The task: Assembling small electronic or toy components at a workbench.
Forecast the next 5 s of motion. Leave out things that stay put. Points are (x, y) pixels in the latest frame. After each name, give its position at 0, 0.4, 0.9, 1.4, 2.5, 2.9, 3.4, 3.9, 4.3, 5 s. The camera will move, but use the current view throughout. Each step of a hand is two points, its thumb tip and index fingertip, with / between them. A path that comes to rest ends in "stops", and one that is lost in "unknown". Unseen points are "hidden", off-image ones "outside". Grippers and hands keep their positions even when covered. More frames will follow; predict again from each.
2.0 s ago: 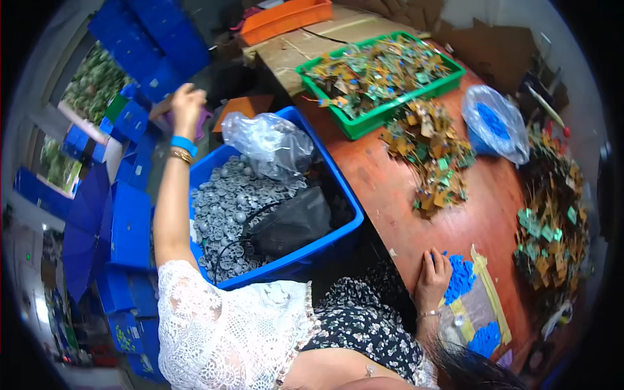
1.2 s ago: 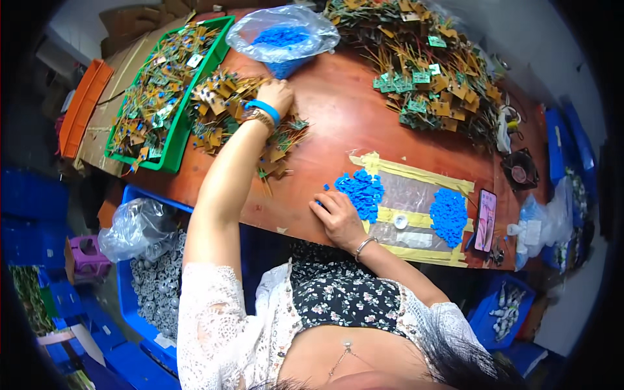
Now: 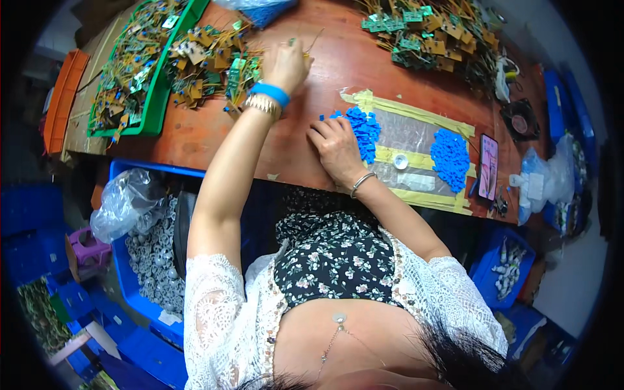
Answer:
green and tan wired circuit board: (295, 49) (298, 26) (327, 54) (313, 54) hidden hidden hidden hidden hidden hidden
tan wired circuit board: hidden hidden (251, 107) (287, 155) (289, 154) (287, 156) (286, 157) hidden hidden hidden
tan wired circuit board: hidden hidden hidden hidden hidden hidden hidden hidden (236, 132) (289, 163)
small blue plastic cap: hidden hidden hidden hidden (298, 147) (288, 153) (286, 154) hidden hidden hidden
small blue plastic cap: hidden hidden hidden hidden hidden hidden hidden hidden (308, 148) (289, 157)
left hand: (309, 59)/(299, 45) (307, 27)/(303, 19) (260, 107)/(253, 90) (281, 180)/(284, 163) (292, 183)/(294, 161) (290, 183)/(295, 163) (283, 183)/(290, 161) (206, 114)/(192, 106) (240, 134)/(235, 125) (292, 188)/(293, 178)
right hand: (318, 142)/(313, 132) (319, 143)/(314, 136) (336, 155)/(327, 145) (311, 49)/(317, 52) (302, 150)/(306, 145) (292, 152)/(297, 147) (292, 153)/(294, 148) (325, 119)/(326, 114) (316, 153)/(313, 150) (295, 159)/(302, 154)

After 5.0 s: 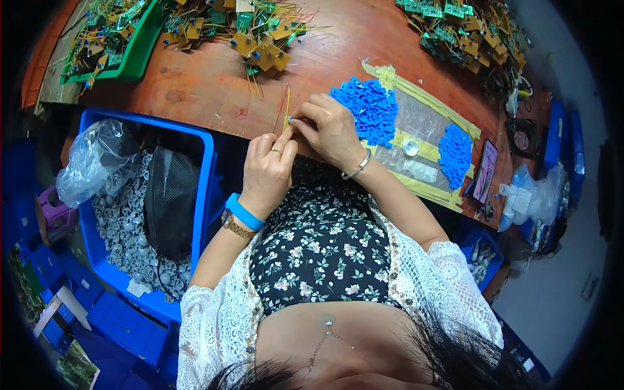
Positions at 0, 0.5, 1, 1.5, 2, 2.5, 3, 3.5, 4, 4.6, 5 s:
tan wired circuit board: (290, 127) (288, 127) (101, 47) hidden hidden hidden hidden hidden hidden hidden hidden
tan wired circuit board: hidden hidden hidden (212, 49) (287, 124) (285, 121) (281, 125) (281, 121) hidden hidden hidden
tan wired circuit board: hidden hidden hidden hidden hidden hidden hidden hidden hidden (253, 63) (281, 122)
small blue plastic cap: hidden hidden hidden (321, 97) (310, 115) (308, 114) (281, 121) (283, 117) hidden hidden hidden
left hand: (289, 155)/(291, 145) (289, 153)/(292, 144) (116, 45)/(93, 35) (232, 43)/(223, 40) (286, 151)/(288, 142) (284, 153)/(291, 126) (285, 155)/(289, 133) (287, 152)/(289, 128) (111, 15)/(95, 5) (267, 59)/(258, 50) (273, 145)/(280, 134)
right hand: (297, 123)/(307, 119) (293, 122)/(301, 118) (342, 94)/(341, 89) (330, 98)/(331, 92) (317, 119)/(318, 114) (311, 117)/(318, 115) (284, 118)/(293, 114) (288, 118)/(300, 117) (324, 96)/(321, 92) (332, 97)/(331, 93) (314, 115)/(315, 110)

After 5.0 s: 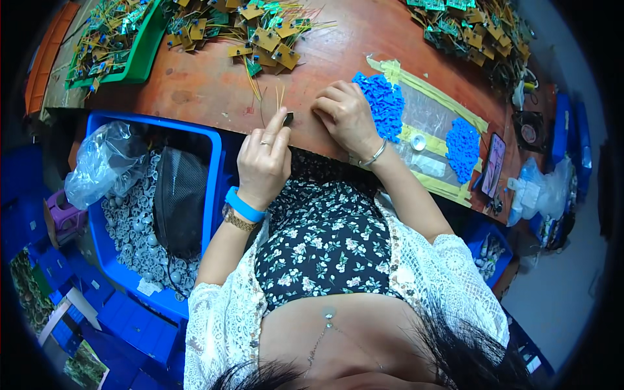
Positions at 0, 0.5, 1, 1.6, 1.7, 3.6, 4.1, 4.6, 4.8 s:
tan wired circuit board: (288, 119) (290, 123) (288, 127) (278, 130) (279, 129) hidden hidden hidden hidden
tan wired circuit board: hidden hidden hidden hidden hidden (286, 104) (294, 121) (288, 122) (288, 121)
small blue plastic cap: hidden hidden hidden hidden hidden (317, 93) (295, 120) (288, 119) (288, 119)
left hand: (280, 142)/(286, 130) (284, 154)/(287, 141) (287, 156)/(292, 140) (280, 159)/(291, 139) (276, 158)/(290, 138) (271, 125)/(283, 97) (292, 151)/(297, 125) (299, 147)/(293, 126) (297, 146)/(293, 125)
right hand: (320, 111)/(321, 106) (323, 114)/(326, 110) (327, 105)/(331, 103) (281, 129)/(287, 126) (281, 129)/(288, 126) (321, 98)/(328, 95) (303, 118)/(310, 116) (293, 121)/(303, 118) (292, 120)/(301, 117)

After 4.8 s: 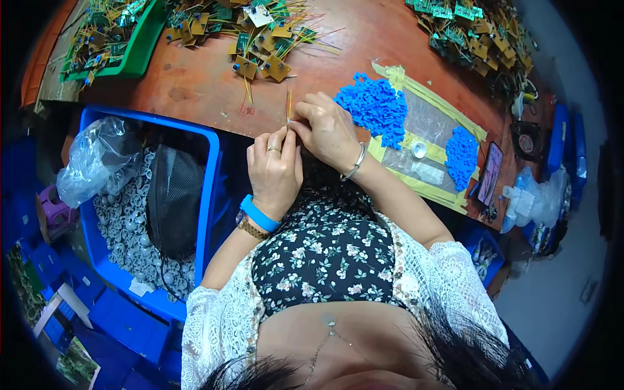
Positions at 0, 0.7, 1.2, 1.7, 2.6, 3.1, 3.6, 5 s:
tan wired circuit board: (290, 124) (156, 9) hidden hidden hidden hidden hidden hidden
tan wired circuit board: (245, 68) (245, 68) (242, 67) (298, 117) (296, 125) (222, 48) hidden hidden
tan wired circuit board: (277, 68) (277, 68) (277, 68) (277, 68) (277, 68) (277, 68) (282, 70) (286, 121)
small blue plastic cap: (290, 122) (162, 3) hidden hidden hidden hidden hidden hidden
small blue plastic cap: hidden hidden (326, 100) hidden hidden (225, 44) hidden hidden
small blue plastic cap: hidden hidden hidden hidden hidden hidden (313, 112) (289, 122)
left hand: (297, 150)/(294, 129) (161, 31)/(149, 29) (250, 73)/(232, 62) (282, 141)/(288, 126) (298, 154)/(301, 140) (195, 77)/(197, 59) (283, 73)/(267, 67) (288, 154)/(292, 132)
right hand: (293, 123)/(303, 120) (332, 124)/(330, 116) (337, 112)/(334, 107) (324, 126)/(326, 121) (301, 119)/(307, 118) (324, 107)/(326, 100) (319, 117)/(317, 109) (298, 126)/(304, 121)

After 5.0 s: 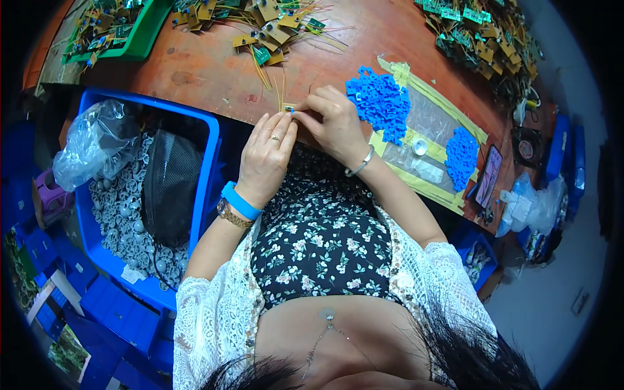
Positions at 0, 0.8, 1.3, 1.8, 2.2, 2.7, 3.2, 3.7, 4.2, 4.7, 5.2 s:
tan wired circuit board: (289, 110) (287, 116) (206, 25) hidden hidden hidden hidden hidden hidden hidden hidden
tan wired circuit board: (244, 40) (244, 40) (244, 40) (248, 37) (222, 73) (272, 104) (280, 109) (279, 109) (276, 110) (263, 87) hidden
small blue plastic cap: (292, 111) (246, 59) (209, 21) hidden hidden hidden hidden hidden hidden hidden hidden
small blue plastic cap: hidden hidden hidden hidden (320, 85) (312, 100) (304, 117) (280, 109) (273, 99) (264, 88) hidden
left hand: (289, 143)/(294, 121) (289, 147)/(293, 126) (188, 66)/(198, 36) (245, 45)/(245, 30) (237, 76)/(228, 58) (271, 130)/(277, 120) (279, 143)/(287, 125) (280, 143)/(286, 121) (282, 144)/(285, 123) (230, 106)/(253, 86) (291, 17)/(297, 5)
right hand: (300, 115)/(307, 110) (289, 111)/(297, 111) (363, 73)/(363, 67) (335, 87)/(334, 80) (327, 91)/(329, 87) (309, 117)/(310, 112) (314, 118)/(316, 114) (288, 113)/(296, 108) (282, 110)/(287, 108) (308, 94)/(310, 91) (348, 91)/(347, 86)

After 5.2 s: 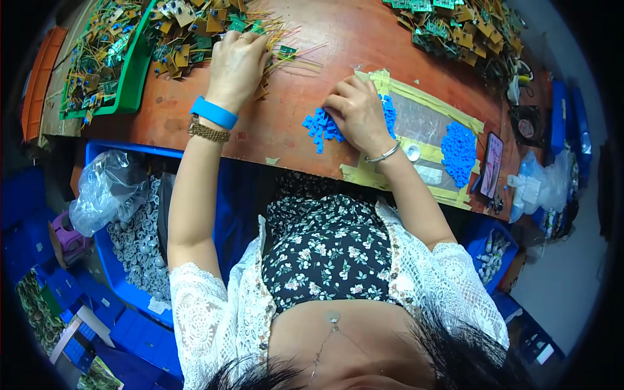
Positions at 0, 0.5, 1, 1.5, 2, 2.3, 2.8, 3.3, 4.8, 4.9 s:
tan wired circuit board: hidden (264, 49) (271, 136) (274, 139) (274, 139) (274, 138) (274, 138) (271, 138) hidden hidden
small blue plastic cap: hidden hidden (294, 128) (298, 125) (292, 129) (288, 132) (280, 134) (272, 137) hidden hidden
left hand: (263, 48)/(267, 35) (267, 53)/(270, 34) (272, 165)/(274, 151) (278, 167)/(280, 155) (277, 166)/(281, 154) (279, 164)/(281, 152) (280, 166)/(281, 153) (282, 166)/(282, 155) (253, 68)/(236, 65) (257, 64)/(239, 64)
right hand: (333, 109)/(331, 105) (296, 142)/(298, 139) (306, 132)/(306, 126) (305, 123)/(301, 119) (297, 128)/(300, 123) (296, 129)/(308, 128) (299, 134)/(299, 129) (277, 135)/(285, 129) (319, 108)/(317, 104) (319, 107)/(317, 102)

